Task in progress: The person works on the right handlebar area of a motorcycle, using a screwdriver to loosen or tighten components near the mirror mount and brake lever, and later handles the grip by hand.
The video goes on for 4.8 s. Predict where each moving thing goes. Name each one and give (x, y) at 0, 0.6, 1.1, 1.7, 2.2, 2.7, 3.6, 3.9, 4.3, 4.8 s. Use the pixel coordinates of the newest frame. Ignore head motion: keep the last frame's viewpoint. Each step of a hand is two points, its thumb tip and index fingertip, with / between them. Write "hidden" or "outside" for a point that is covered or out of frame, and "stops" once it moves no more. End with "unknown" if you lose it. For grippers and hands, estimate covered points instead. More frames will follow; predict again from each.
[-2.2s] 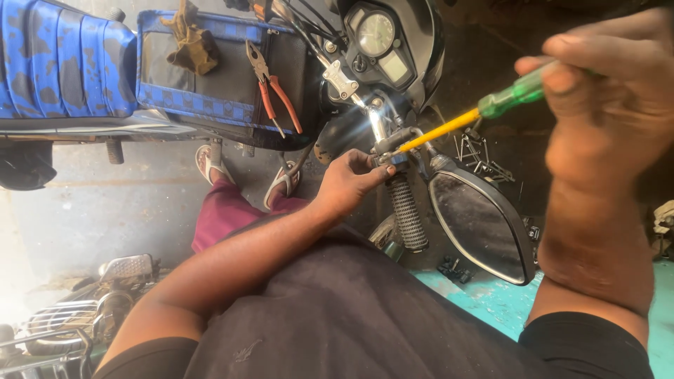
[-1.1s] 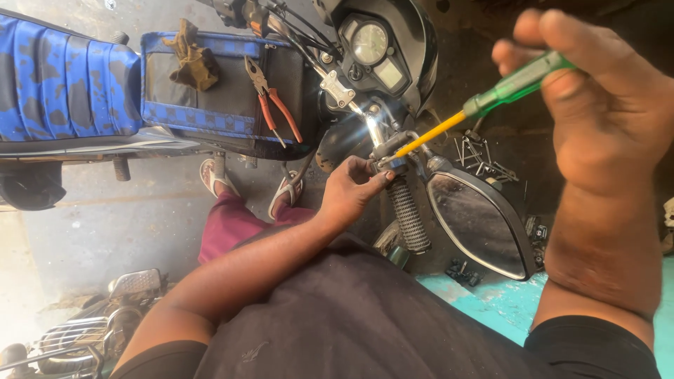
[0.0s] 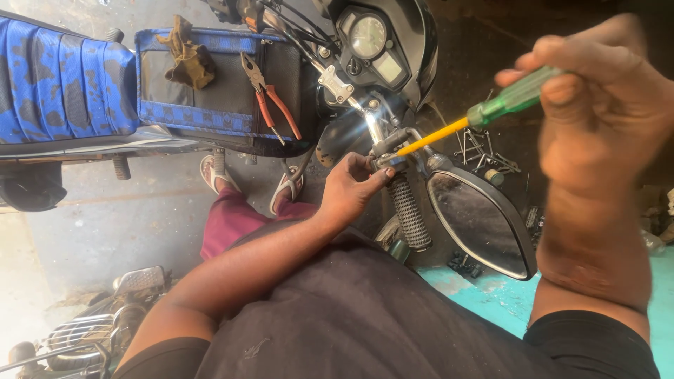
green-handled screwdriver with yellow shaft: (473, 119) (465, 117) (478, 115) (539, 163) (520, 168) (521, 170) (516, 154) (515, 146) (500, 111) (473, 102)
left hand: (389, 172)/(374, 172) (391, 174)/(374, 173) (392, 176)/(374, 175) (381, 196)/(358, 147) (383, 203)/(365, 150) (383, 199)/(365, 151) (381, 199)/(364, 151) (377, 196)/(360, 148) (427, 152)/(424, 89) (437, 136)/(444, 121)
right hand: (550, 84)/(545, 53) (546, 101)/(544, 67) (539, 82)/(546, 61) (640, 168)/(600, 154) (595, 167)/(583, 149) (605, 166)/(573, 162) (583, 147)/(570, 139) (576, 145)/(570, 124) (562, 91)/(565, 66) (549, 62)/(559, 21)

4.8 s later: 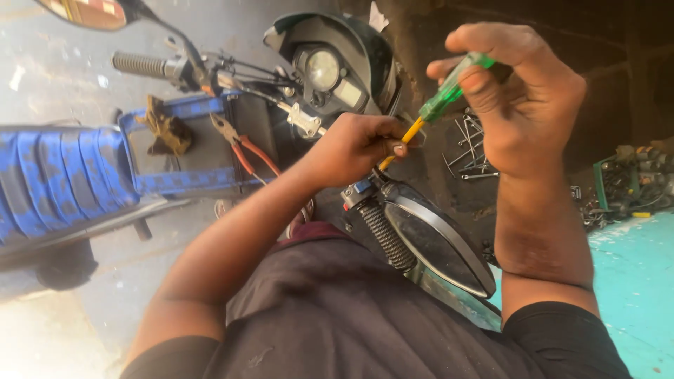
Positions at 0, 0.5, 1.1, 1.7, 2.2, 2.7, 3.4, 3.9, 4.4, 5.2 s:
green-handled screwdriver with yellow shaft: (427, 116) (421, 116) (428, 115) (437, 137) (439, 122) (440, 129) (431, 154) (439, 163) (427, 182) (445, 179)
left hand: (409, 150)/(416, 136) (410, 148)/(419, 129) (415, 149)/(410, 126) (352, 142)/(347, 135) (367, 191)/(356, 158) (363, 189)/(356, 153) (366, 192)/(359, 149) (369, 197)/(364, 152) (373, 199)/(360, 160) (388, 181)/(377, 155)
right hand: (465, 73)/(471, 36) (460, 67)/(450, 27) (453, 69)/(436, 37) (491, 89)/(477, 55) (490, 73)/(486, 43) (536, 38)/(506, 74) (545, 89)/(509, 135) (566, 108)/(534, 140) (548, 126)/(516, 164) (543, 110)/(520, 152)

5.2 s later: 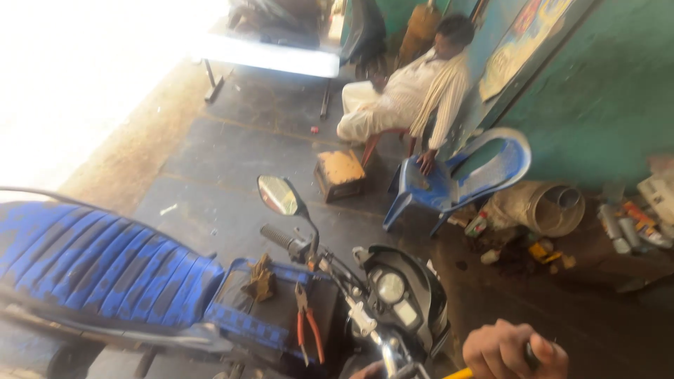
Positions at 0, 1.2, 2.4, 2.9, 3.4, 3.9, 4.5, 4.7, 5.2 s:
green-handled screwdriver with yellow shaft: (469, 372) outside (503, 357) (509, 373) (490, 353) (491, 357) (480, 352) (482, 358) outside
left hand: outside/(390, 350) (410, 374)/(408, 349) (404, 371)/(413, 361) outside/(414, 366) outside/(398, 378) outside outside outside outside/(391, 376)
right hand: (544, 338)/(529, 371) outside (600, 351)/(558, 367) outside (566, 362)/(568, 376) (581, 351)/(546, 356) (556, 337)/(539, 373) (564, 346)/outside outside

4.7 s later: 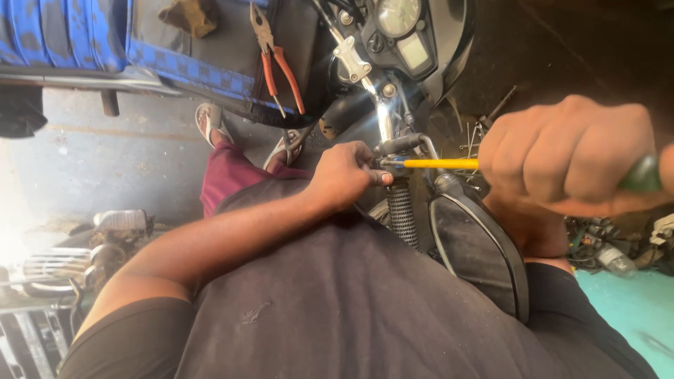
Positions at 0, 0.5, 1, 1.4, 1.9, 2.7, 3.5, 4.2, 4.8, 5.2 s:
green-handled screwdriver with yellow shaft: (500, 164) (561, 181) (569, 199) (565, 190) (547, 153) (551, 142) (550, 193) (340, 263) (448, 233) hidden
dirty olive-brown rag: (190, 16) (190, 16) (190, 16) (190, 16) (190, 16) (190, 16) (190, 16) (223, 43) (243, 99) (252, 150)
left hand: (389, 182)/(370, 169) (393, 182)/(373, 153) (395, 186)/(388, 124) (399, 184)/(392, 125) (399, 181)/(394, 125) (403, 173)/(399, 116) (316, 113)/(324, 104) (223, 9)/(211, 6) (208, 96)/(200, 106) (230, 144)/(246, 140)
right hand: outside/(592, 198) outside/(642, 213) outside outside/(672, 220) outside outside/(671, 150) (561, 251)/(573, 250) (355, 269)/(361, 278) (432, 244)/(433, 247) (338, 191)/(338, 177)

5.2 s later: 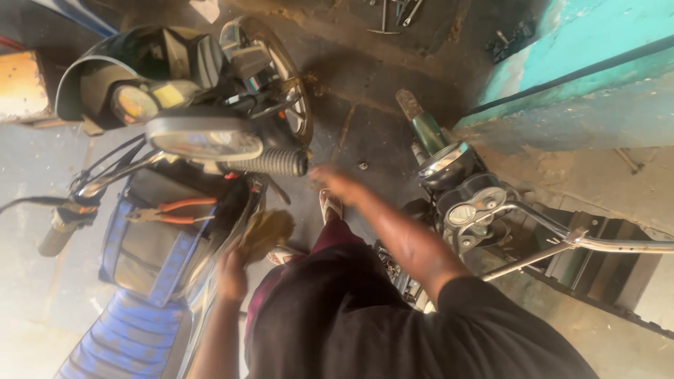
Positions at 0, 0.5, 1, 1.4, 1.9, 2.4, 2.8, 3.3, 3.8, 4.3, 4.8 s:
dirty olive-brown rag: (263, 234) (269, 197) (186, 240) (149, 259) (155, 227) (124, 228) stops
black motorcycle with blue seat: (168, 232) (168, 232) (168, 232) (168, 232) (168, 232) (194, 186) (197, 177) (202, 177) (196, 169) (195, 169) (201, 172)
left hand: (239, 251)/(249, 237) (282, 229)/(274, 199) (218, 235)/(190, 210) (235, 234)/(199, 202) (198, 189)/(180, 169) (130, 186)/(87, 172) (148, 161)/(102, 120) (143, 160)/(111, 122) (139, 154)/(107, 117) stops
right hand: (312, 170)/(306, 166) (297, 167)/(280, 168) (239, 183)/(223, 187) (226, 161)/(178, 171) (252, 173)/(246, 169) (330, 72)/(335, 9) (329, 72)/(329, 8) (351, 74)/(354, 36) (341, 81)/(343, 37) (348, 53)/(338, 21) (343, 76)/(339, 30)

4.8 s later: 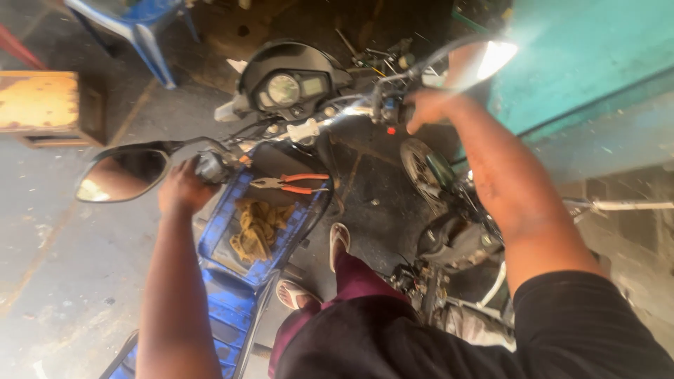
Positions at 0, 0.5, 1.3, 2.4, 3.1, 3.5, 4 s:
black motorcycle with blue seat: (274, 206) (270, 221) (259, 225) (263, 221) (274, 208) (271, 208) (263, 204)
left hand: (221, 185)/(198, 152) (221, 210)/(204, 179) (223, 204)/(197, 179) (277, 189)/(259, 177) (241, 127)/(206, 96) (246, 121)/(221, 88) (240, 125)/(215, 85)
right hand: (411, 133)/(405, 103) (407, 122)/(407, 95) (393, 121)/(398, 95) (372, 147)/(385, 108) (390, 202)/(407, 175) (383, 217)/(399, 203) (378, 209)/(388, 204)

